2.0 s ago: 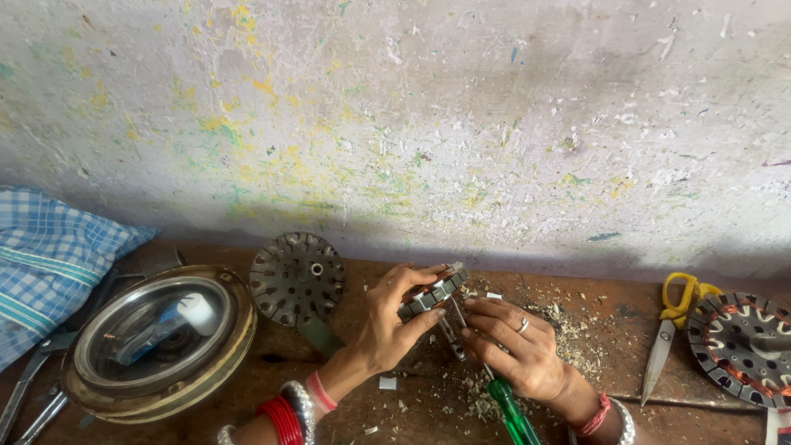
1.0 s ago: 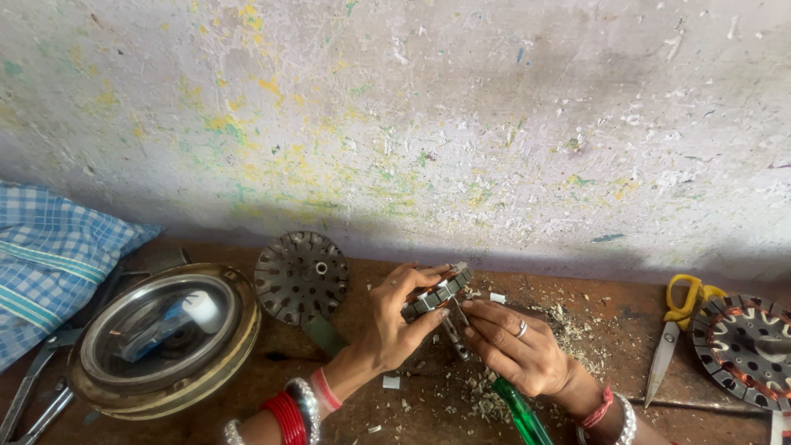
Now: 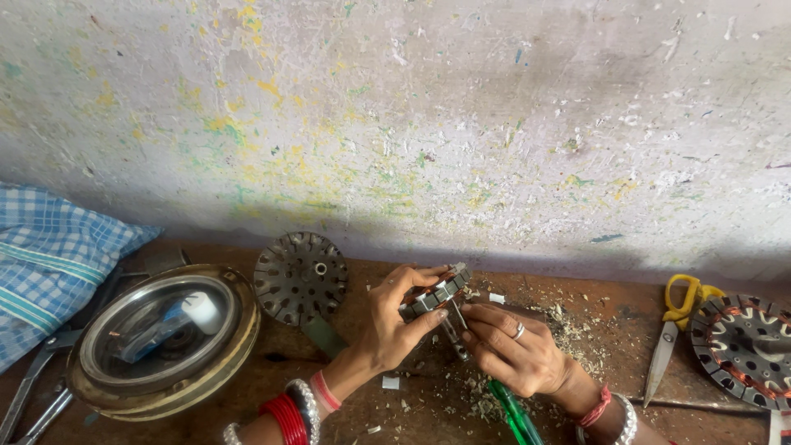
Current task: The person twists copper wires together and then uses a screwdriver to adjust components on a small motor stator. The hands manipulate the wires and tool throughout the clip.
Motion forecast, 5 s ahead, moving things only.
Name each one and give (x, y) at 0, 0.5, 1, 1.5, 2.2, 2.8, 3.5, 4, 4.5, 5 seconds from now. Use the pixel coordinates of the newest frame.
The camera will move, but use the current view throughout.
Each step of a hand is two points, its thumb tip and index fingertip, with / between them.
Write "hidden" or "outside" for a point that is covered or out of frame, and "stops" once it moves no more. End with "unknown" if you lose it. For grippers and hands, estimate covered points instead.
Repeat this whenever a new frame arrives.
green-handled screwdriver: (497, 387) (496, 386) (506, 378) (557, 337) (546, 371) (515, 382) (526, 371) (563, 320) (487, 206) (456, 201)
right hand: (466, 338)/(475, 337) (468, 338)/(474, 336) (471, 327)/(480, 323) (503, 292)/(507, 283) (494, 315)/(504, 326) (468, 330)/(479, 335) (474, 330)/(482, 328) (504, 290)/(503, 277) (472, 224)/(462, 248) (442, 232)/(446, 258)

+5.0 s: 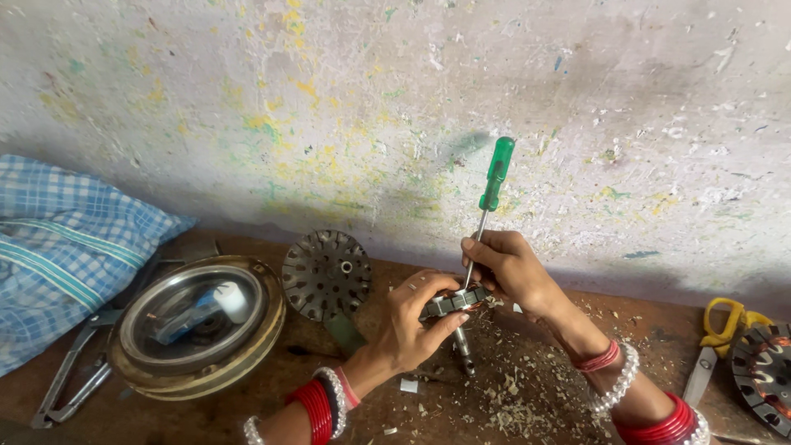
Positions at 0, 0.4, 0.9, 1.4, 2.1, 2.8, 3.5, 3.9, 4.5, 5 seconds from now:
green-handled screwdriver: (486, 211) (480, 210) (481, 212) (475, 213) (476, 216) (585, 348) (521, 403) (519, 404) (515, 402) (560, 370)
right hand: (469, 242)/(471, 269) (464, 243)/(467, 269) (465, 244)/(471, 271) (461, 249)/(468, 274) (463, 247)/(469, 272) (498, 319)/(496, 316) (478, 337)/(484, 335) (476, 340)/(483, 334) (477, 341)/(482, 332) (489, 321)/(490, 326)

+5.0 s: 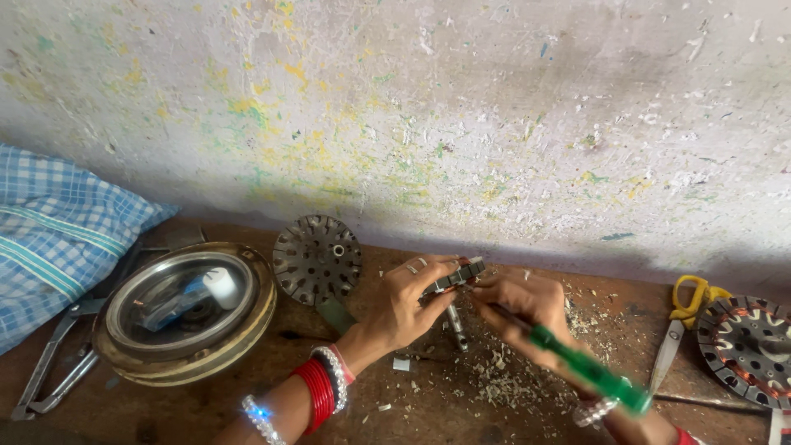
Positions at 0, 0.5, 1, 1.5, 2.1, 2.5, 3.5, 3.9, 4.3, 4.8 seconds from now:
green-handled screwdriver: (546, 337) (560, 335) (551, 345) (537, 348) (533, 352) (536, 354) (504, 349) stops
left hand: (454, 292)/(455, 271) (448, 311)/(448, 260) (489, 393)/(462, 356) (523, 383)/(550, 377) (512, 319)/(524, 303) (498, 299)/(505, 282) (462, 291)/(452, 272) (455, 292)/(450, 271) stops
right hand: (479, 297)/(480, 301) (498, 292)/(497, 295) (512, 291)/(508, 288) (529, 288)/(498, 285) (504, 294)/(505, 299) (513, 294)/(505, 300) (499, 286)/(488, 270) (466, 282)/(458, 268) (465, 279)/(456, 273) (462, 287)/(450, 275)

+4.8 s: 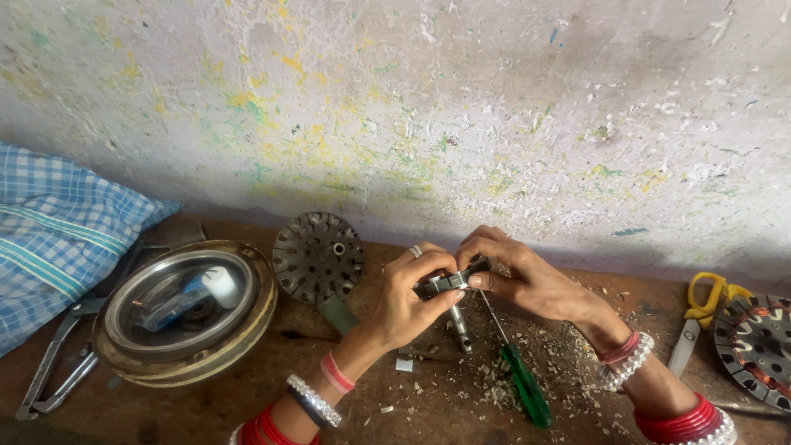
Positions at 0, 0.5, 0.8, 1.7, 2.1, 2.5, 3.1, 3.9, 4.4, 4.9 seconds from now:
green-handled screwdriver: (509, 354) (509, 354) (509, 354) (509, 354) (509, 354) (509, 354) (509, 354) (556, 289) (542, 305) (545, 306)
left hand: (457, 291)/(457, 276) (458, 295)/(455, 277) (458, 297)/(459, 271) (449, 271)/(462, 265) (450, 272)/(457, 268) (457, 275)/(462, 276) (456, 330)/(467, 256) (470, 325)/(466, 235) (476, 309)/(471, 249) (468, 307)/(470, 248)
right hand: (468, 289)/(455, 276) (478, 282)/(464, 271) (507, 269)/(505, 256) (455, 299)/(478, 247) (459, 300)/(481, 246) (466, 304)/(474, 250) (497, 321)/(492, 292) (532, 287)/(521, 290) (507, 307)/(502, 291) (511, 304)/(506, 288)

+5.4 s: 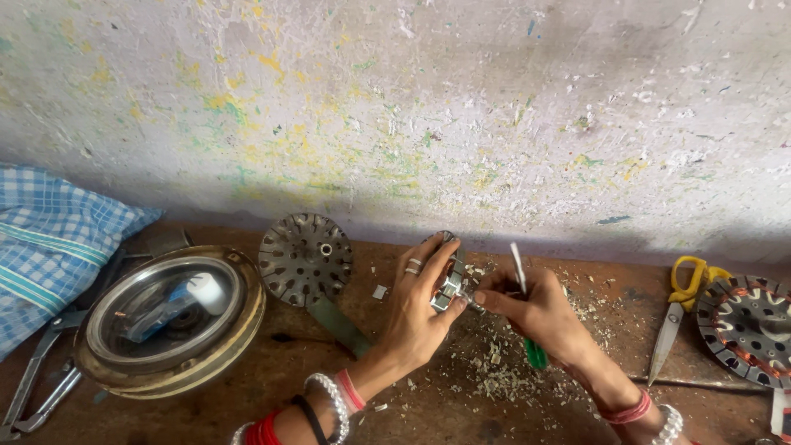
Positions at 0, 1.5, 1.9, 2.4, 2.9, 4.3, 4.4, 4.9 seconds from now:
green-handled screwdriver: (526, 307) (527, 296) (530, 305) (541, 301) (559, 304) (526, 319) (525, 320) (509, 305)
left hand: (465, 304)/(452, 243) (457, 326)/(447, 233) (453, 318)/(450, 240) (459, 319)/(441, 235) (444, 312)/(443, 236) (460, 310)/(449, 240) stops
right hand: (486, 299)/(485, 299) (503, 286)/(491, 282) (494, 291)/(485, 284) (496, 293)/(487, 277) (515, 292)/(502, 277) (486, 301)/(480, 299) stops

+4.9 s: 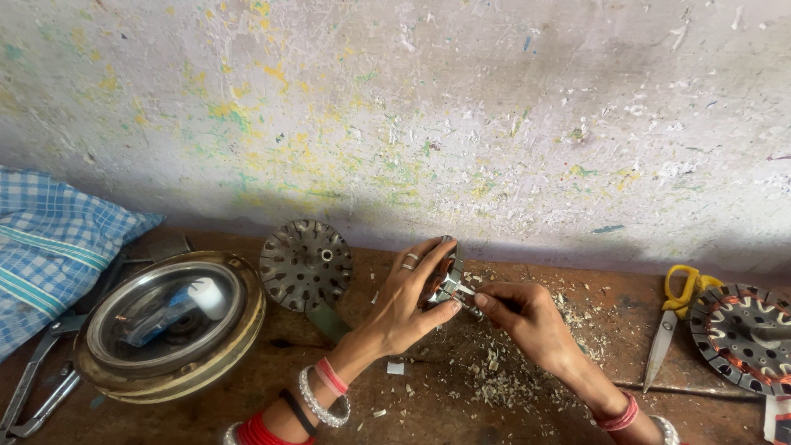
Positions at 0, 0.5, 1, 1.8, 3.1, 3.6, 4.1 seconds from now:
green-handled screwdriver: (509, 307) (505, 302) (502, 301) (513, 313) (523, 312) (537, 296) (564, 277)
left hand: (457, 315)/(450, 245) (455, 323)/(450, 241) (443, 327)/(458, 253) (440, 322)/(454, 250) (439, 322)/(456, 252) (452, 320)/(454, 243) (455, 300)/(442, 272)
right hand: (481, 304)/(474, 300) (479, 300)/(472, 307) (477, 301)/(468, 301) (479, 299)/(470, 308) (486, 300)/(475, 304) (515, 283)/(503, 287) (568, 240)/(561, 225)

